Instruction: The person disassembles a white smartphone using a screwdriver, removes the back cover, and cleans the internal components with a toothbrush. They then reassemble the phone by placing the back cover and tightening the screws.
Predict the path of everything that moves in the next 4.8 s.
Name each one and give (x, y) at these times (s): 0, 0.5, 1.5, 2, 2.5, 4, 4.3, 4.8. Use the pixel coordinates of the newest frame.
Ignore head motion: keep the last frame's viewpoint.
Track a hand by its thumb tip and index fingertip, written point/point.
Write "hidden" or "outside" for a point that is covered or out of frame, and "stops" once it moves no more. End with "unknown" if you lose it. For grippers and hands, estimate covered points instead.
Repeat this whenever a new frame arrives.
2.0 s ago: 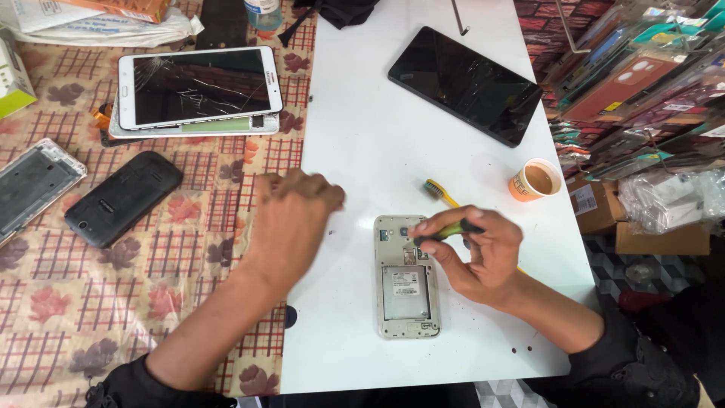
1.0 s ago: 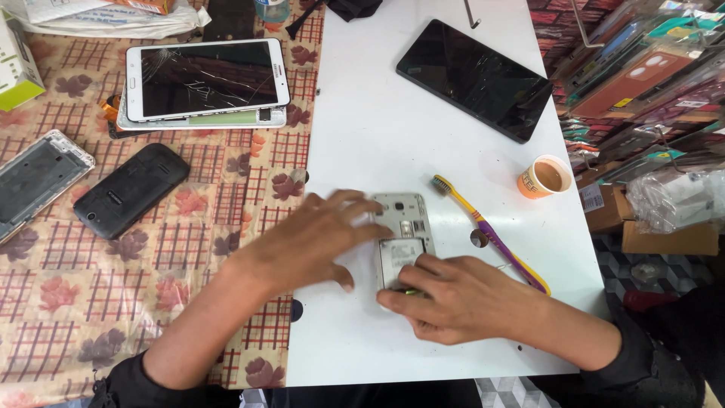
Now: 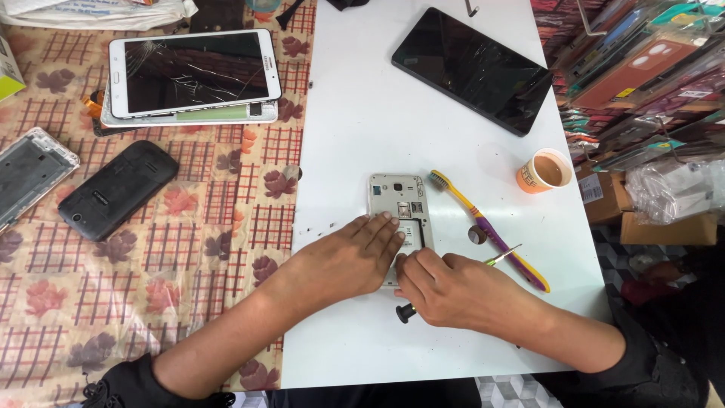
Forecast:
smartphone body: (406, 238) (405, 237) (396, 235) (398, 243) (399, 256) (402, 263) stops
white phone back frame: (401, 224) (400, 226) (330, 145) (330, 147) (328, 141) stops
green and black screwdriver: (455, 282) (458, 271) (441, 272) (449, 272) (428, 311) (461, 259) (506, 215) (489, 221)
yellow and purple toothbrush: (489, 230) (489, 230) (489, 230) (489, 230) (489, 230) (489, 230) (480, 213) (463, 216)
main circuit board with metal shield: hidden hidden (391, 219) (391, 219) (391, 219) (374, 185) (339, 150) (339, 168)
teal L-shaped circuit board: hidden hidden hidden hidden hidden (385, 166) (356, 141) (355, 172)
left hand: (373, 251)/(391, 231) (372, 257)/(391, 236) (295, 192)/(322, 148) (304, 193)/(329, 153) (389, 261)/(391, 202) (377, 212)/(376, 200) (298, 180)/(320, 148) (335, 191)/(323, 164)
right hand: (404, 289)/(420, 266) (406, 297)/(416, 265) (400, 288)/(409, 276) (401, 317)/(413, 281) (419, 326)/(415, 305) (425, 218)/(426, 216) (471, 212)/(485, 203) (457, 217)/(471, 207)

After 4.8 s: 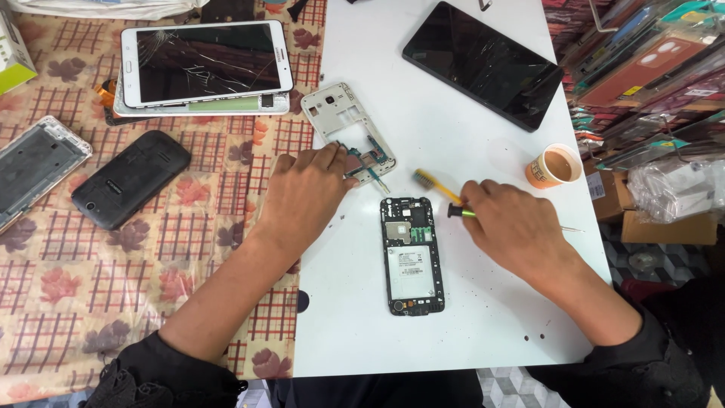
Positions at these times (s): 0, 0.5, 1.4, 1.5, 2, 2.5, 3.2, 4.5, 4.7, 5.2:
smartphone body: (411, 257) (411, 257) (408, 260) (404, 265) stops
green and black screwdriver: (498, 218) (497, 235) (478, 235) (474, 249) (488, 249) (495, 236) (506, 242) (506, 235) (486, 233) (510, 245)
yellow and purple toothbrush: (473, 212) (461, 217) (451, 229) (448, 245) (457, 252) (467, 239) (474, 244) (473, 235) (455, 229) (475, 238)
teal L-shaped circuit board: (367, 168) (332, 139) stops
left hand: (347, 186)/(335, 159) (378, 211)/(375, 162) (386, 271)/(394, 200) (381, 275)/(391, 207) (381, 277)/(393, 213) (378, 282)/(394, 217) (382, 280)/(394, 214) stops
right hand: (467, 213)/(480, 204) (468, 235)/(471, 208) (461, 249)/(436, 227) (459, 254)/(432, 234) (473, 255)/(441, 237) (476, 244)/(458, 232) (493, 256)/(474, 244) (486, 246)/(466, 229) (474, 245)/(441, 220) (502, 259)/(481, 244)

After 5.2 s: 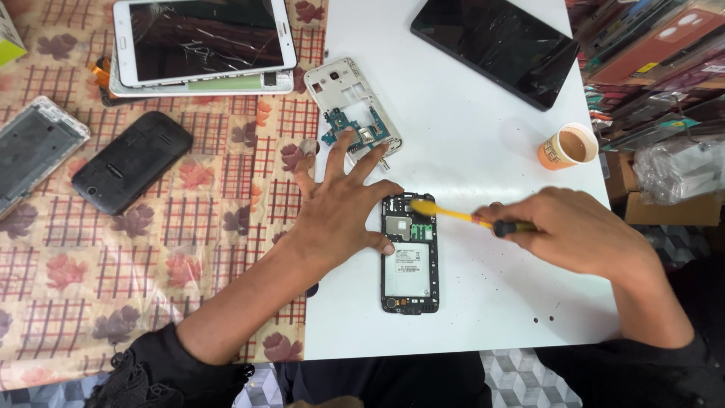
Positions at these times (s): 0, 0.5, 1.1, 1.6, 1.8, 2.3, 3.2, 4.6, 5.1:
green and black screwdriver: (518, 228) (541, 309) (534, 316) (534, 307) (501, 312) (472, 183) (483, 203) (457, 234) (456, 241)
yellow and purple toothbrush: (481, 221) (504, 299) (497, 308) (492, 303) (461, 306) (461, 165) (460, 158) stops
main circuit board with metal shield: (356, 134) (356, 134) (356, 134) (356, 134) (356, 134) (349, 129) (361, 133) (416, 212) (415, 212)
teal L-shaped circuit board: (336, 119) (336, 119) (336, 119) (336, 119) (336, 119) (336, 119) (372, 156) (352, 145) (352, 145)
left hand: (386, 259)/(401, 194) (387, 255)/(401, 193) (389, 255)/(402, 192) (388, 251)/(402, 189) (387, 249)/(400, 191) (379, 192)/(377, 139) (338, 142)/(337, 129) (391, 243)/(411, 182) (388, 239)/(414, 168)
right hand: (509, 243)/(487, 227) (526, 309)/(493, 283) (528, 325)/(487, 298) (519, 320)/(479, 299) (492, 319)/(460, 299) (474, 188)/(460, 147) (453, 193)/(445, 165) (432, 249)/(430, 227) (436, 248)/(424, 227)

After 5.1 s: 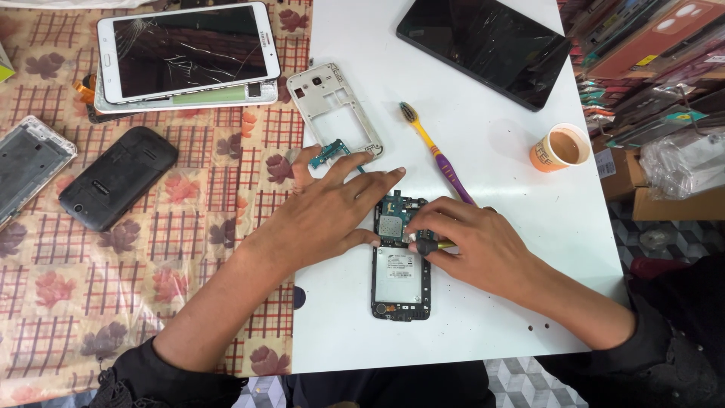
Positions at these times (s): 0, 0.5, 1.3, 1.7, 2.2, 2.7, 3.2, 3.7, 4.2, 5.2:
smartphone body: (401, 258) (400, 260) (400, 260) (400, 260) (400, 260) (400, 260) (399, 263) (390, 253) stops
green and black screwdriver: (447, 245) (440, 247) (436, 242) (470, 250) (466, 271) (487, 282) (494, 293) (470, 300) (460, 296) (454, 288)
teal L-shaped circuit board: (334, 152) (325, 154) (318, 158) (394, 196) (398, 235) (400, 260) (417, 306) (407, 316) (400, 313) (390, 301)
left hand: (377, 245)/(400, 173) (362, 207)/(373, 180) (337, 192)/(352, 182) (391, 203)/(388, 190) (406, 213)/(420, 187) (415, 228)/(416, 210) (412, 250)/(419, 216) (383, 244)/(394, 213) (379, 241)/(394, 211) (366, 236)/(390, 210)
right hand: (427, 253)/(414, 232) (419, 258)/(409, 242) (437, 248)/(404, 239) (434, 231)/(425, 216) (408, 269)/(416, 246) (422, 276)/(431, 263) (418, 305)/(435, 306) (434, 311)/(425, 307) (425, 329)/(424, 309) (434, 313)/(410, 297)

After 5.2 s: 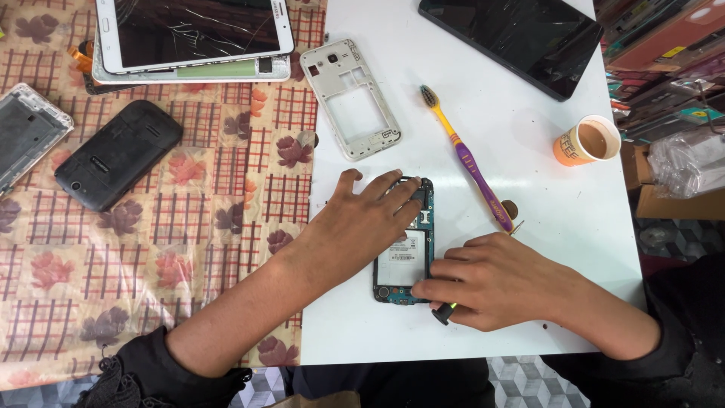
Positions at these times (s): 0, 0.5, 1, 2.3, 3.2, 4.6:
green and black screwdriver: (470, 283) (473, 284) (472, 285) (451, 284) stops
left hand: (380, 226)/(407, 200) (397, 233)/(410, 202) (395, 236)/(411, 204) (398, 292)/(414, 201) (388, 295)/(415, 209) (388, 298)/(419, 211)
right hand: (448, 308)/(424, 291) (446, 316)/(426, 301) (447, 312)/(438, 302) (438, 309)/(422, 305) (442, 308)/(419, 306) (445, 306)/(413, 304)

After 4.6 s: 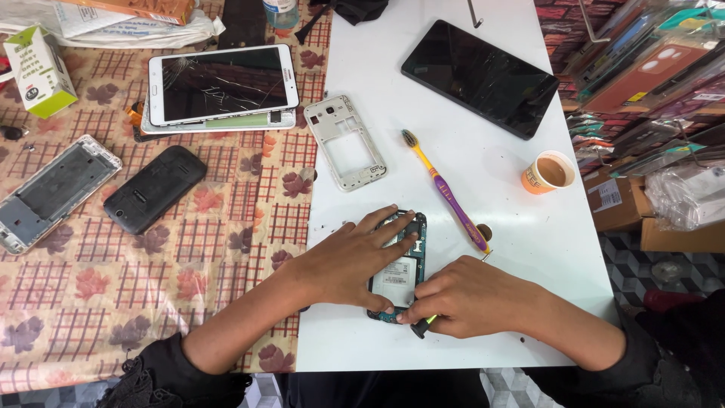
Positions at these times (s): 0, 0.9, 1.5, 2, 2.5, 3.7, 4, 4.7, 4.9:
smartphone body: (398, 270) (396, 271) (400, 271) (400, 271) (401, 276) (393, 304) (391, 301) (391, 289) (391, 289)
white phone back frame: (346, 143) (346, 143) (357, 158) (408, 243) (401, 268) (393, 298) (392, 293) (393, 253) (395, 254)
green and black screwdriver: (441, 308) (437, 307) (454, 287) (459, 252) (455, 247) (428, 262) (435, 265) (457, 326) (437, 344)
teal L-shaped circuit board: (390, 317) (384, 318) (397, 324) (397, 324) (397, 324) (397, 324) (397, 324) (397, 324) (382, 335)
left hand: (380, 317)/(409, 236) (388, 312)/(406, 239) (364, 212)/(356, 197) (378, 322)/(378, 295) (365, 347)/(367, 312) (374, 299)/(393, 235) (382, 299)/(409, 228) (388, 258)/(399, 183) (387, 257)/(396, 185)
right hand: (435, 326)/(405, 324) (430, 325)/(407, 322) (422, 281)/(406, 280) (436, 242)/(431, 215) (438, 255)/(427, 225) (429, 342)/(405, 247) (424, 329)/(406, 236) (411, 308)/(420, 291) (392, 382)/(404, 336)

